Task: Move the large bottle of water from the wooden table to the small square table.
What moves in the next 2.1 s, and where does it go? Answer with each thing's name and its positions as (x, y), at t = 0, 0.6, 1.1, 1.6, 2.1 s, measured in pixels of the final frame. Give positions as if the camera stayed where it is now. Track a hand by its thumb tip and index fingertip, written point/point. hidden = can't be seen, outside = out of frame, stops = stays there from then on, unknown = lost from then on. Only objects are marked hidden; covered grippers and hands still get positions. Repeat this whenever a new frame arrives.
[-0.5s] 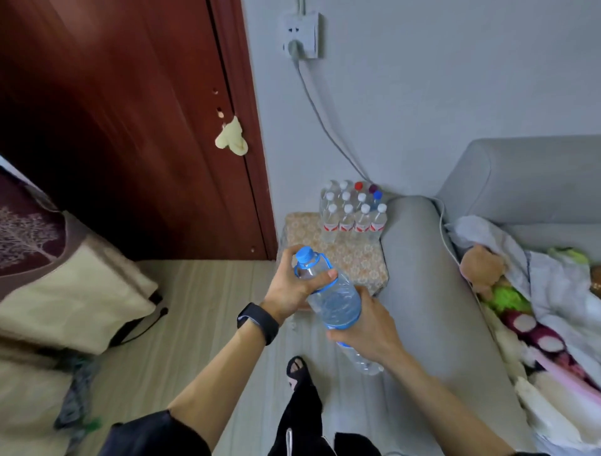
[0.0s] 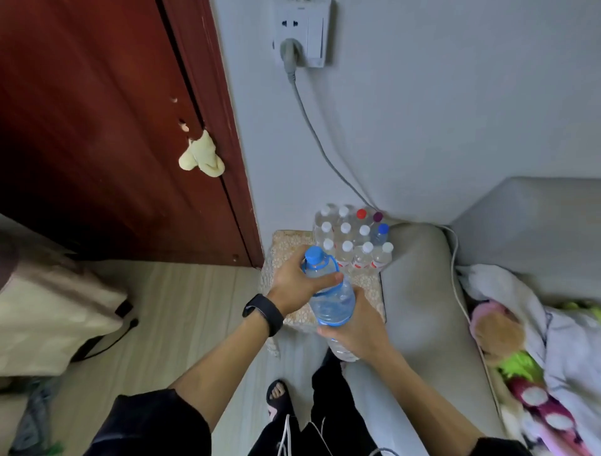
large clear water bottle with blue cap and handle: (331, 296) (315, 223) (305, 220) (305, 217) (308, 205)
left hand: (341, 276)/(326, 258) (326, 227)/(319, 215) (312, 224)/(311, 209) (312, 214)/(301, 208) (313, 200)/(303, 195)
right hand: (318, 329)/(340, 298) (338, 231)/(344, 219) (328, 234)/(333, 224) stops

